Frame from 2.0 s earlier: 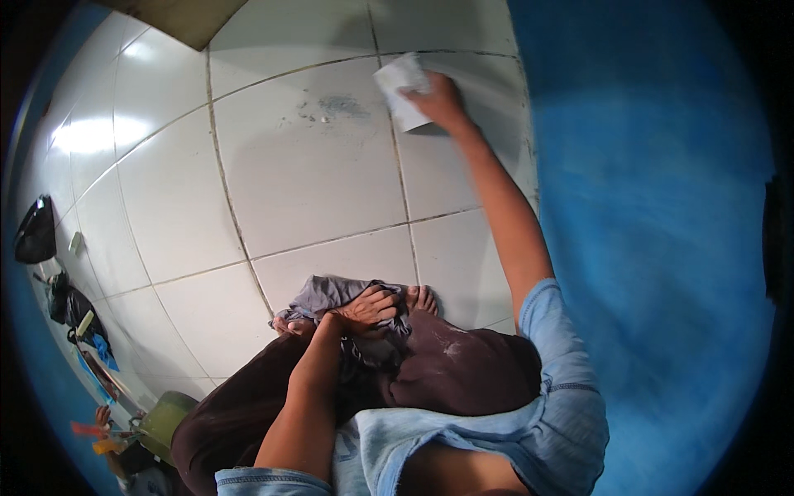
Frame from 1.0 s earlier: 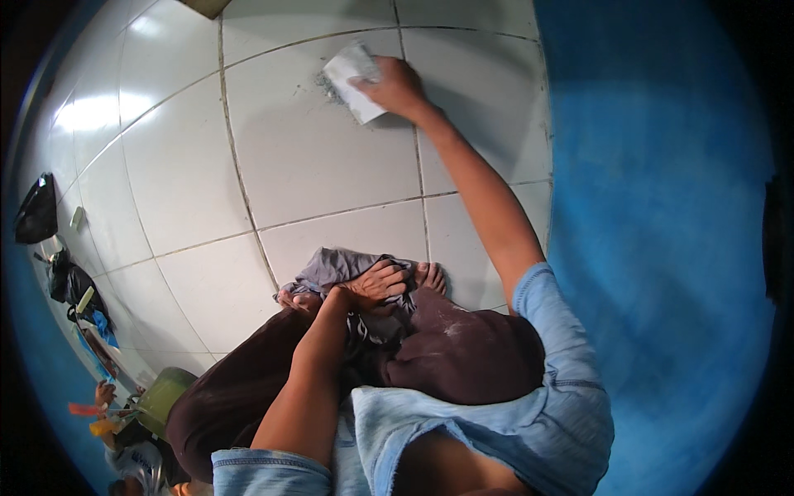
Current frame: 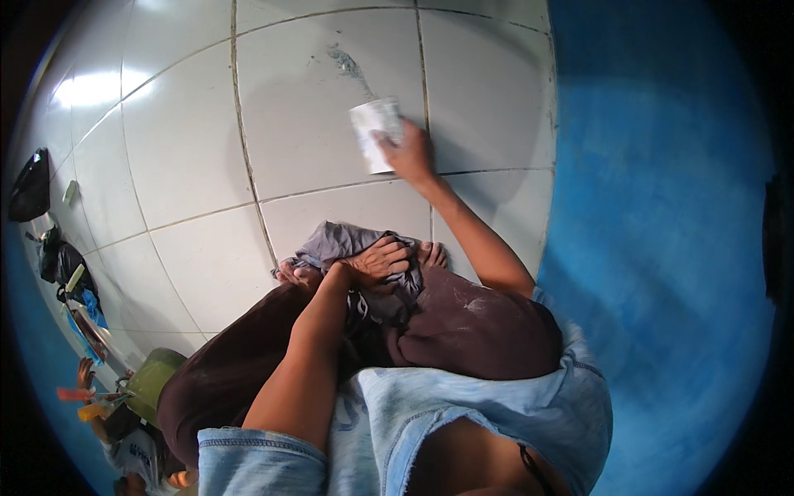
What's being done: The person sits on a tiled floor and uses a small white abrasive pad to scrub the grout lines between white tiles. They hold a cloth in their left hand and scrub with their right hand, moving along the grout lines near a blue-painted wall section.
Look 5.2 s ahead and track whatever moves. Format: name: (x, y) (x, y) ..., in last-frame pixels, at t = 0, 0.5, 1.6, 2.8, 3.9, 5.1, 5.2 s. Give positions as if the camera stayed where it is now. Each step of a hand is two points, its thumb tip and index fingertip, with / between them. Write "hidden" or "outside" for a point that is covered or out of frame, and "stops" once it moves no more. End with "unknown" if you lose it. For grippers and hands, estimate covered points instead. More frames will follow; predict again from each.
small white abrasive pad: (377, 134) (411, 159) (413, 162) outside outside outside outside
left hand: (391, 288)/(402, 268) (406, 276)/(413, 258) (386, 163)/(380, 161) (342, 6)/outside outside outside outside
right hand: (381, 134)/(395, 134) (417, 155)/(421, 154) (416, 176)/(422, 170) outside outside outside outside

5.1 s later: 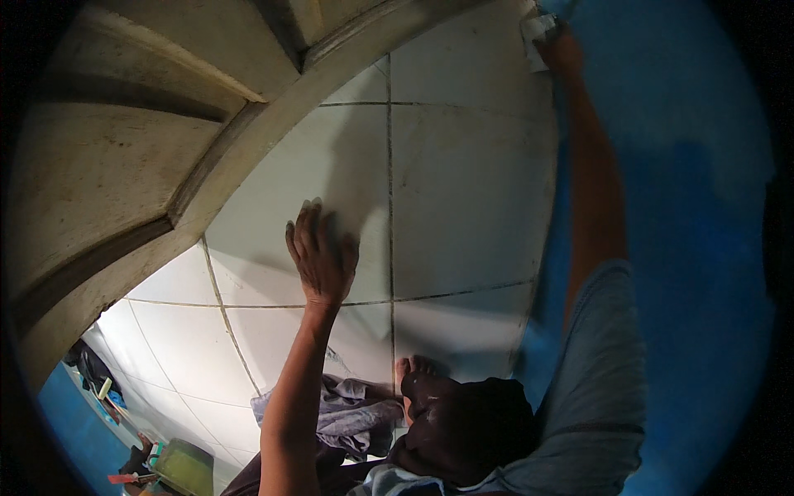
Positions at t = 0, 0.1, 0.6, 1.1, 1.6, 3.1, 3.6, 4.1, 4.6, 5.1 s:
small white abrasive pad: (538, 41) (539, 43) (480, 63) (418, 119) (540, 46) (513, 54) (518, 79) (520, 73) (519, 58) (532, 45)
right hand: (537, 36)/(558, 20) (528, 39)/(551, 19) (478, 67)/(484, 26) (421, 135)/(419, 85) (540, 38)/(540, 12) (519, 56)/(507, 29) (525, 81)/(515, 54) (527, 53)/(527, 28) (530, 56)/(519, 28) (546, 48)/(540, 25)

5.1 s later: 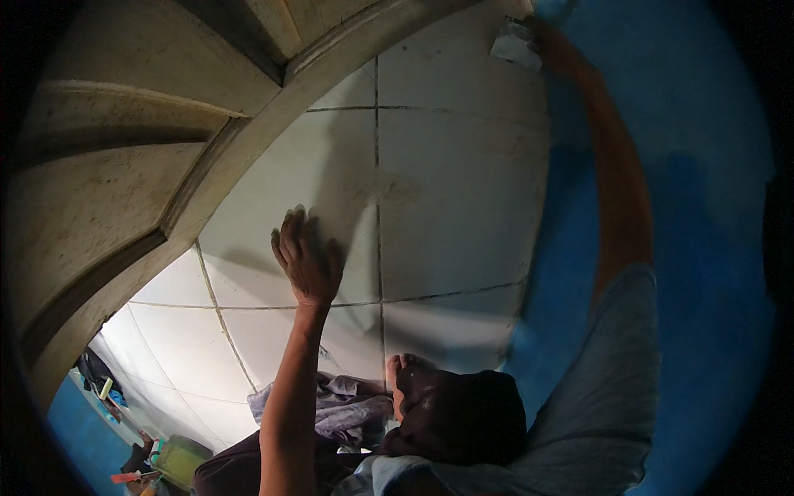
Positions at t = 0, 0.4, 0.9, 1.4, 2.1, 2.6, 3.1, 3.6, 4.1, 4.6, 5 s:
small white abrasive pad: (516, 43) (506, 55) (498, 56) (502, 51) (499, 89) (483, 126) (510, 110) (546, 81) (521, 43) (528, 73) (533, 69)
right hand: (530, 46)/(524, 23) (521, 53)/(515, 29) (514, 55)/(504, 32) (515, 49)/(508, 24) (514, 91)/(504, 68) (511, 123)/(501, 91) (519, 122)/(523, 94) (554, 95)/(563, 71) (534, 70)/(526, 46) (542, 89)/(541, 78) (540, 80)/(541, 68)

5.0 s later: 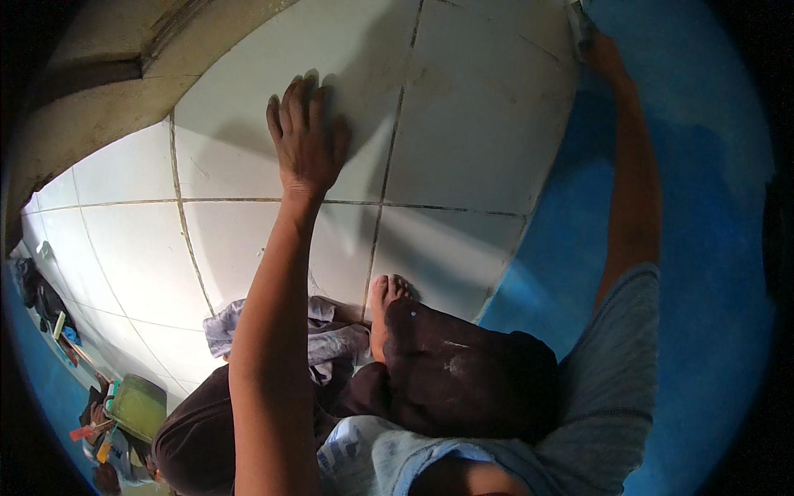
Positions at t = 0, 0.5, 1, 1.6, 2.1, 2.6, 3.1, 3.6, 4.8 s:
small white abrasive pad: (578, 27) (577, 45) (569, 55) (580, 76) (578, 100) (574, 104) (573, 130) (574, 114) (558, 21)
right hand: (583, 39)/(586, 30) (578, 61)/(587, 55) (565, 69)/(574, 59) (571, 101)/(577, 99) (567, 118)/(576, 115) (570, 118)/(579, 120) (562, 147)/(571, 143) (561, 140)/(571, 134) (562, 43)/(569, 26)

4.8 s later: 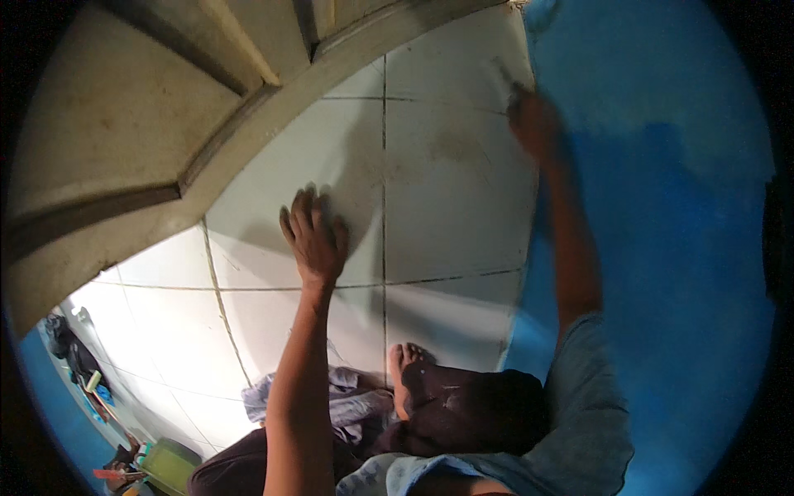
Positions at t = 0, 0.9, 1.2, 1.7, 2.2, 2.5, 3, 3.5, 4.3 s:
small white abrasive pad: (505, 82) (477, 97) (486, 68) (485, 51) (425, 70) (407, 102) (366, 128) (417, 116) (489, 141)
left hand: (335, 219)/(318, 193) (332, 223)/(311, 198) (329, 223)/(308, 196) (332, 221)/(310, 195) (328, 223)/(307, 195) (327, 220)/(308, 193) (322, 227)/(295, 200) (141, 304)/(121, 309) (29, 286)/(32, 236)
right hand: (513, 102)/(516, 82) (503, 105)/(495, 95) (504, 86)/(500, 77) (500, 67)/(495, 58) (451, 97)/(439, 86) (431, 112)/(426, 102) (400, 136)/(394, 132) (435, 134)/(424, 118) (502, 163)/(502, 153)

